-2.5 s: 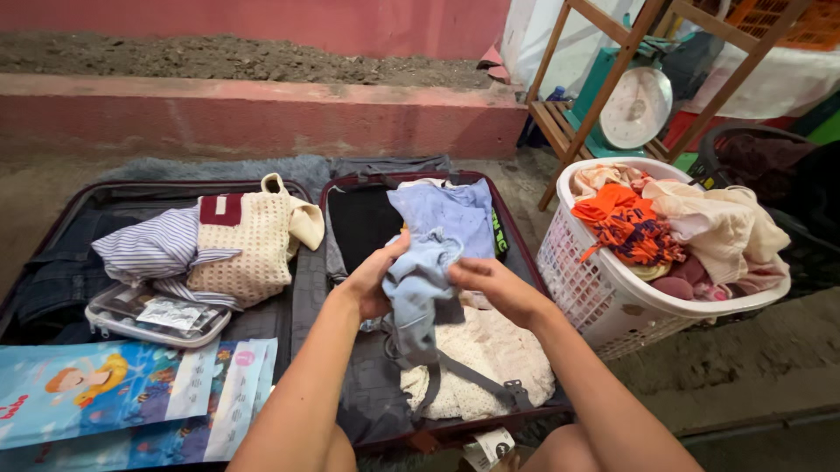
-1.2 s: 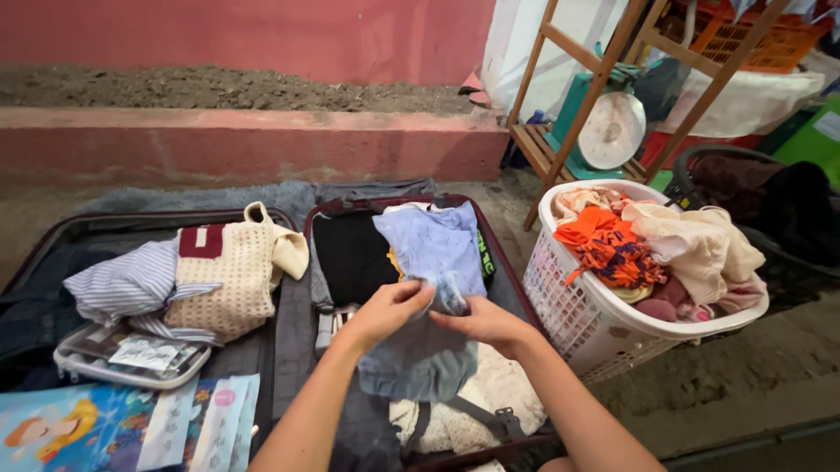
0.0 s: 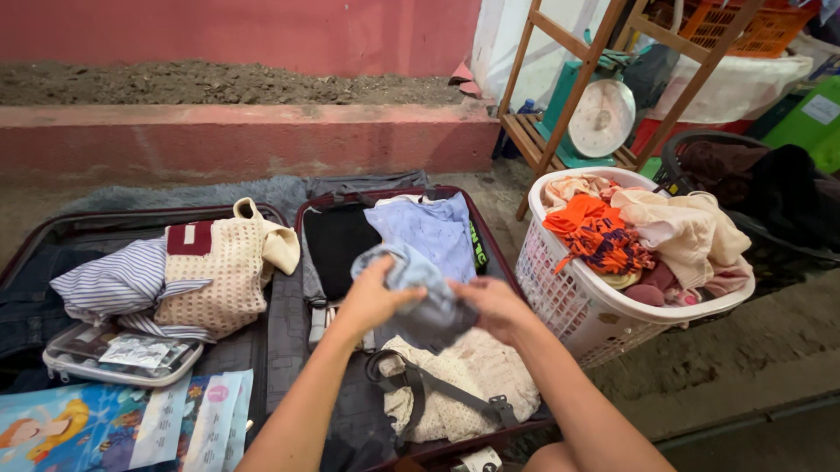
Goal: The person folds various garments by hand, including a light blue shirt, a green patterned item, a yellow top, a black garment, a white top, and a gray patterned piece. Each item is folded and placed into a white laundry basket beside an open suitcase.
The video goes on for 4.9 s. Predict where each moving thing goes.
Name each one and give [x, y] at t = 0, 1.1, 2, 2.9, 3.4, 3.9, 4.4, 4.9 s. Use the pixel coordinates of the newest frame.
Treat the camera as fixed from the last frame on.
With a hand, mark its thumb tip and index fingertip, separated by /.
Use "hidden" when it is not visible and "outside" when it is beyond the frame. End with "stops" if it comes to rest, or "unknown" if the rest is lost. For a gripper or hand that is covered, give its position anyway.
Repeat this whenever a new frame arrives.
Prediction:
small gray-blue garment with elastic cuffs: [420, 295] [420, 313] [445, 279] [596, 184] [612, 195] [614, 197] [621, 182] [621, 182]
left hand: [423, 295]/[405, 265] [377, 268]/[341, 268] [430, 279]/[436, 249] [521, 228]/[516, 208] [616, 211]/[614, 192] [618, 221]/[613, 202] [487, 223]/[489, 216] [361, 307]/[361, 307]
right hand: [451, 281]/[464, 285] [463, 251]/[457, 257] [464, 236]/[423, 262] [625, 150]/[644, 142] [623, 196]/[631, 196] [620, 206]/[638, 199] [568, 190]/[570, 185] [437, 290]/[434, 282]

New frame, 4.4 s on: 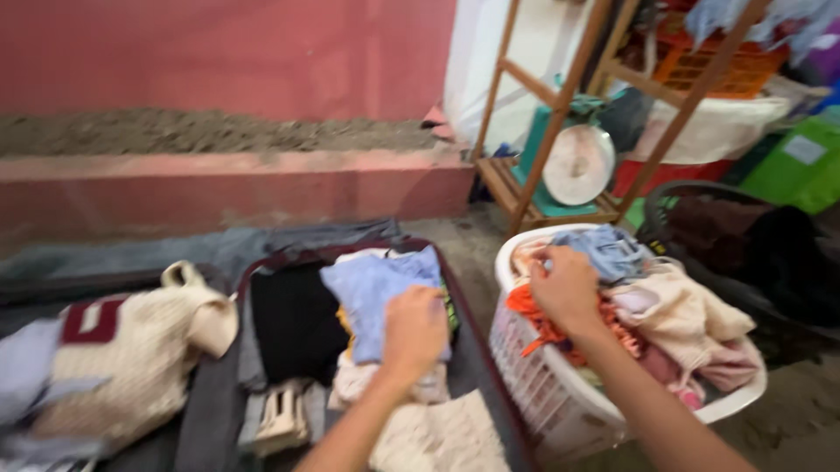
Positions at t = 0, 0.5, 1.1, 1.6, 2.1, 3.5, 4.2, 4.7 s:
light periwinkle-blue shirt: [378, 295] [378, 295] [383, 332] [351, 385] [340, 405] [315, 449] [299, 466] [315, 461]
left hand: [440, 306]/[443, 296] [307, 392]/[308, 391] [345, 397]/[338, 408] [327, 351]/[333, 361] [317, 337]/[320, 346] [237, 376]/[259, 374] [304, 359]/[323, 353] [232, 396]/[229, 387]
right hand: [533, 264]/[535, 257] [398, 365]/[395, 354] [367, 391]/[374, 392] [353, 368]/[356, 369] [366, 338]/[353, 343] [401, 397]/[405, 402] outside/[326, 454] outside/[420, 399]

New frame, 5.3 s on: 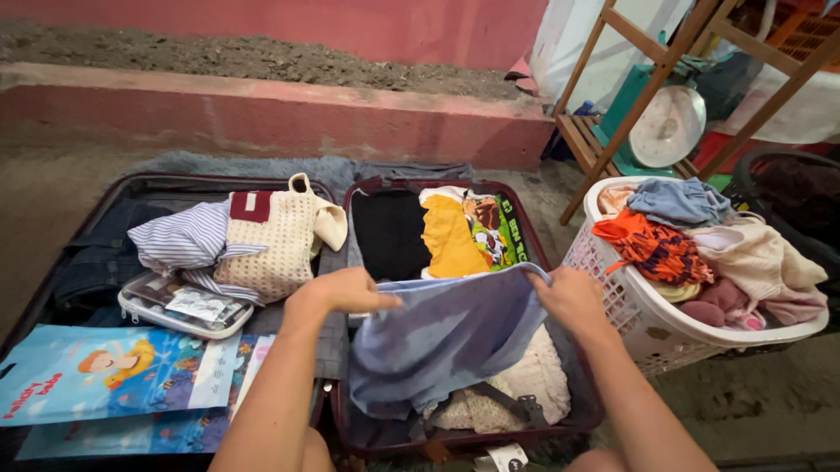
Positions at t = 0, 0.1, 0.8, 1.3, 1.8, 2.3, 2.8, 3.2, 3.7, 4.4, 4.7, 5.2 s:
light periwinkle-blue shirt: [440, 337] [437, 341] [446, 335] [437, 343] [422, 344] [429, 337] [432, 321] [436, 288] [446, 311] [462, 298] [467, 285] [492, 262]
left hand: [389, 307]/[367, 309] [414, 301]/[398, 288] [473, 286]/[462, 290] [455, 278]/[441, 289] [459, 282]/[454, 287] [444, 249]/[437, 263] [392, 267]/[370, 255] [368, 220]/[347, 209] [385, 265]/[362, 266] [492, 223]/[485, 218] [465, 199]/[469, 199] [439, 244]/[410, 195]
right hand: [521, 282]/[543, 288] [500, 298]/[518, 273] [500, 256]/[488, 251] [479, 267]/[477, 253] [468, 259]/[458, 280] [464, 308]/[473, 304] [536, 286]/[556, 286] [528, 247]/[537, 231] [542, 252]/[533, 251] [472, 271]/[473, 223] [456, 331]/[447, 286] [529, 259]/[536, 247]

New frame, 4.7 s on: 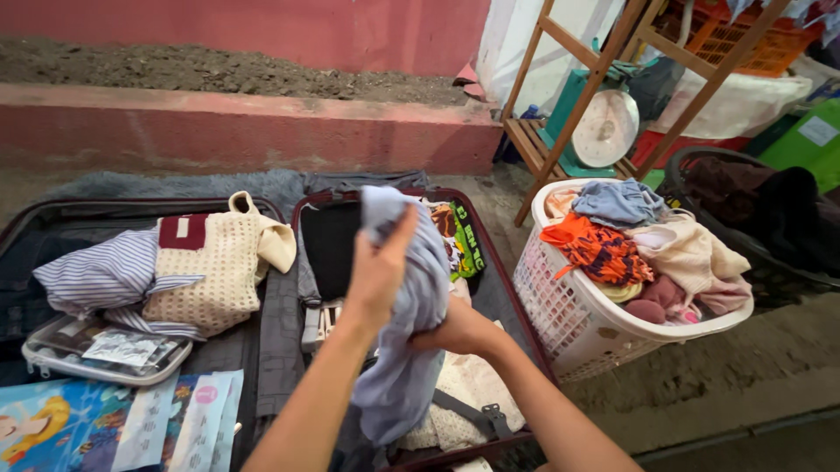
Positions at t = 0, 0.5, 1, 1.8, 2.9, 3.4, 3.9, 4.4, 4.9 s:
light periwinkle-blue shirt: [409, 308] [437, 279] [472, 269] [474, 259] [650, 274] [636, 262] [649, 274] stops
left hand: [408, 214]/[413, 213] [388, 259]/[354, 210] [447, 309]/[430, 245] [446, 245]/[449, 220] [604, 297]/[629, 247] [600, 305]/[610, 240] [576, 303]/[575, 249] [376, 313]/[374, 310] [383, 319]/[378, 317]
right hand: [411, 347]/[399, 301] [480, 267]/[486, 254] [517, 237]/[500, 226] [468, 293]/[485, 228] [635, 300]/[647, 252] [611, 299]/[636, 257] [620, 298]/[649, 246] [456, 303]/[466, 283] [446, 296]/[445, 284]

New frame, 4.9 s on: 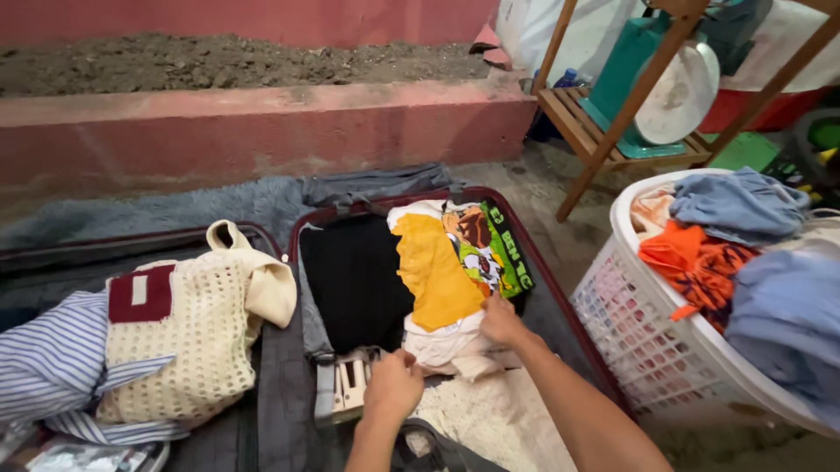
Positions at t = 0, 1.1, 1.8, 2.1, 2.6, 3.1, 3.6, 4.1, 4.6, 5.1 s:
green cartoon-print boxer shorts: [488, 249] [374, 323] [380, 404] [416, 430] [435, 416] [463, 434] [433, 449] [441, 436] [461, 461] outside
left hand: [418, 365]/[410, 360] [424, 367]/[400, 354] [402, 348]/[395, 346] [418, 351]/[398, 331] [360, 392]/[358, 364] [387, 399]/[403, 386] [420, 355]/[419, 321] [444, 375]/[414, 365] [439, 402]/[421, 395] [474, 384]/[456, 396]
right hand: [486, 316]/[483, 299] [408, 289]/[402, 289] [412, 377]/[409, 365] [420, 372]/[429, 368] [490, 319]/[503, 309] [558, 311]/[527, 311] [435, 424]/[453, 342] [468, 342]/[470, 337] [491, 316]/[496, 328] [504, 312]/[494, 329]

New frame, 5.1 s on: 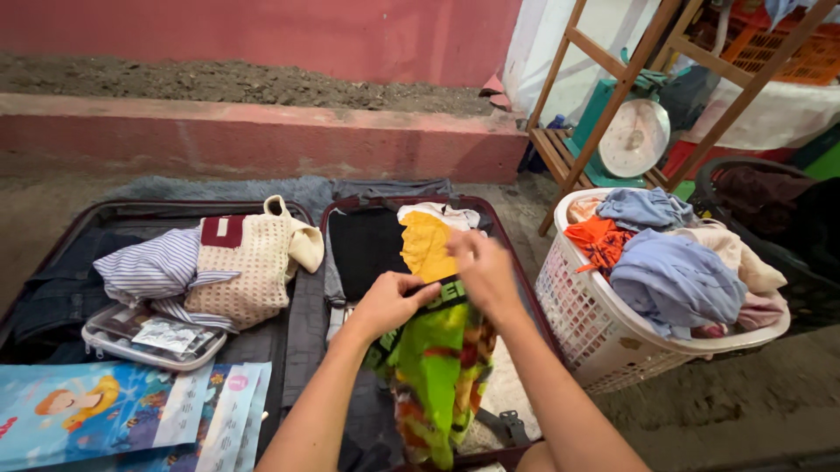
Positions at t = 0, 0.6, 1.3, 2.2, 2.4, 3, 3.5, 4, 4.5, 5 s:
green cartoon-print boxer shorts: [436, 361] [432, 359] [432, 357] [431, 338] [426, 326] [446, 307] [448, 309] [482, 259] [622, 233] outside
left hand: [438, 287]/[427, 302] [438, 280]/[432, 291] [436, 273]/[415, 300] [337, 271]/[314, 269] [347, 254]/[326, 248] [464, 311]/[426, 241] [419, 285]/[420, 263] [462, 245]/[458, 217] [596, 197]/[601, 183] [779, 187]/[764, 157]
right hand: [458, 233]/[455, 253] [452, 229]/[452, 274] [465, 227]/[458, 267] [511, 311]/[540, 297] [503, 281]/[510, 290] [465, 264]/[459, 261] [460, 284]/[499, 231] [489, 251]/[496, 229] [607, 267]/[652, 189] outside

